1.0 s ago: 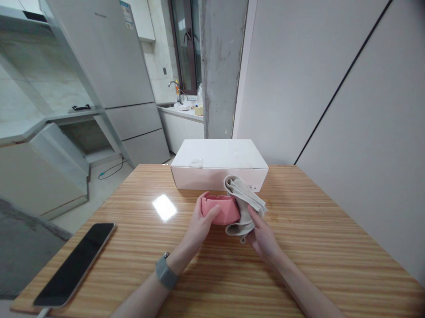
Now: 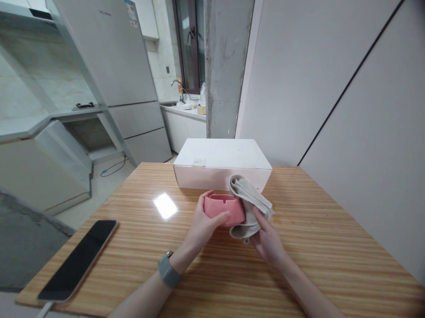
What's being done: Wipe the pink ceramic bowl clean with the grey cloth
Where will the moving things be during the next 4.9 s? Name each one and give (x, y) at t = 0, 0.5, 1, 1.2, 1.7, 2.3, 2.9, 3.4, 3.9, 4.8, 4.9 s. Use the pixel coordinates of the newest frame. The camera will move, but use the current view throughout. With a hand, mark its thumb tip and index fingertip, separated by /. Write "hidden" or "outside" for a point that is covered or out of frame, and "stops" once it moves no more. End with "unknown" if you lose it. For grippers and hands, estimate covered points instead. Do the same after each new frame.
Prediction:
pink ceramic bowl: (224, 209) (232, 210) (226, 210) (225, 209) (234, 211) (228, 208) (229, 219) (227, 220) (221, 212) (229, 211) (229, 211)
left hand: (229, 212)/(214, 191) (226, 209)/(218, 189) (229, 211)/(214, 188) (230, 212)/(210, 188) (233, 218)/(217, 191) (236, 220)/(215, 187) (228, 216)/(231, 202) (216, 201)/(231, 204) (206, 194)/(232, 211) (214, 199)/(230, 201) (215, 200)/(229, 199)
right hand: (251, 206)/(242, 201) (259, 197)/(246, 194) (250, 204)/(245, 200) (246, 207)/(244, 201) (261, 196)/(249, 193) (255, 204)/(246, 199) (260, 205)/(252, 198) (248, 208)/(243, 197) unknown

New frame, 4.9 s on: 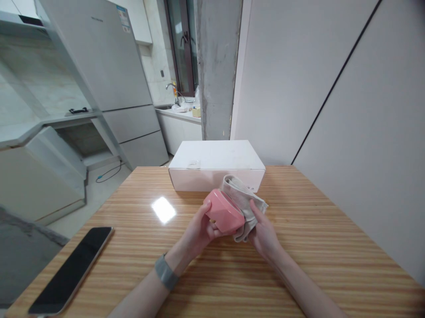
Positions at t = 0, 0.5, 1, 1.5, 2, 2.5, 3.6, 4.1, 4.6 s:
left hand: (210, 201)/(224, 200) (215, 205)/(210, 191) (220, 207)/(214, 197) (210, 200)/(209, 194) (220, 210)/(212, 197) (206, 199)/(209, 194) (216, 206)/(210, 194) (214, 202)/(218, 198) (224, 215)/(210, 193)

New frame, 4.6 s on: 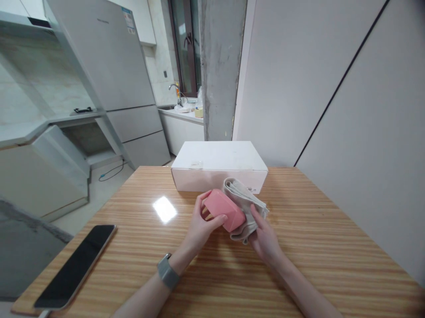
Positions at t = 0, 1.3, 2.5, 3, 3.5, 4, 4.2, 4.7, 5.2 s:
pink ceramic bowl: (224, 210) (223, 210) (217, 211) (229, 216) (228, 214) (226, 213) (225, 212) (230, 218) (223, 212)
grey cloth: (247, 206) (246, 207) (255, 205) (246, 201) (244, 204) (244, 204) (247, 207) (246, 197) (240, 205)
left hand: (226, 216)/(212, 193) (227, 216)/(213, 193) (202, 194)/(220, 198) (227, 220)/(224, 197) (231, 222)/(215, 193) (231, 219)/(215, 194) (228, 215)/(214, 195) (232, 223)/(222, 197) (220, 205)/(221, 202)
right hand: (249, 202)/(238, 199) (248, 204)/(238, 201) (263, 198)/(254, 194) (244, 206)/(235, 200) (243, 207)/(229, 204) (246, 203)/(232, 202) (251, 197)/(236, 197) (248, 202)/(233, 197) (241, 208)/(225, 205)

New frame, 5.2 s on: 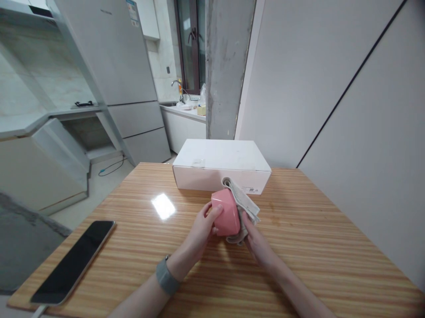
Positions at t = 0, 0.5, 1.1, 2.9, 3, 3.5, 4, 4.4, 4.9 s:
pink ceramic bowl: (226, 213) (224, 208) (207, 199) (296, 214) (298, 220) (293, 219) stops
grey cloth: (244, 206) (247, 213) (251, 218) (327, 285) stops
left hand: (222, 205)/(223, 202) (233, 223)/(211, 188) (218, 209)/(198, 181) (325, 235)/(299, 199) (318, 230)/(297, 201) (226, 258)/(224, 276) (220, 269)/(212, 291) stops
right hand: (244, 209)/(227, 205) (250, 202)/(233, 202) (265, 207)/(252, 203) (340, 262)/(338, 243) (345, 255)/(341, 239) (234, 268)/(234, 283) (231, 279)/(234, 300) stops

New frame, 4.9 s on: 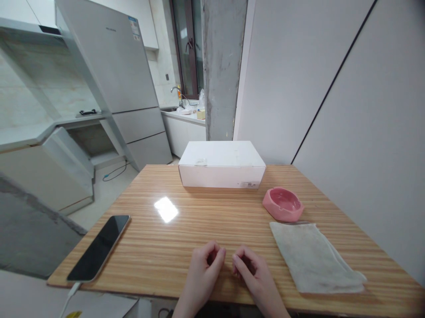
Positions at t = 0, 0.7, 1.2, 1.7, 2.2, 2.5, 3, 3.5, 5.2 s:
right hand: (232, 254)/(236, 272) (232, 255)/(235, 271) (232, 254)/(235, 271) (231, 256)/(236, 272) (231, 255)/(235, 271) (231, 256)/(236, 272) (231, 256)/(236, 272) (231, 255)/(236, 273) (287, 274)/(288, 262)

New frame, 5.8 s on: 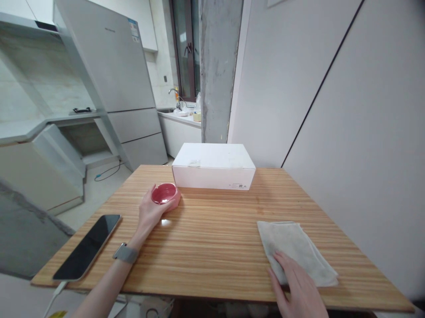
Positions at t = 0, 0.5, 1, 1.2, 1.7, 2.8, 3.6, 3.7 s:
grey cloth: (294, 253) (281, 250) (191, 239) (161, 242) (152, 241) stops
left hand: (173, 199)/(155, 185) (200, 220)/(199, 207) (181, 247)/(181, 228) (151, 249)/(154, 231) (169, 238)/(171, 232) (221, 246)/(221, 261) stops
right hand: (270, 276)/(274, 256) (264, 270)/(263, 250) (227, 285)/(215, 267) (237, 281)/(229, 263) (238, 252)/(232, 252) (221, 249)/(220, 264) stops

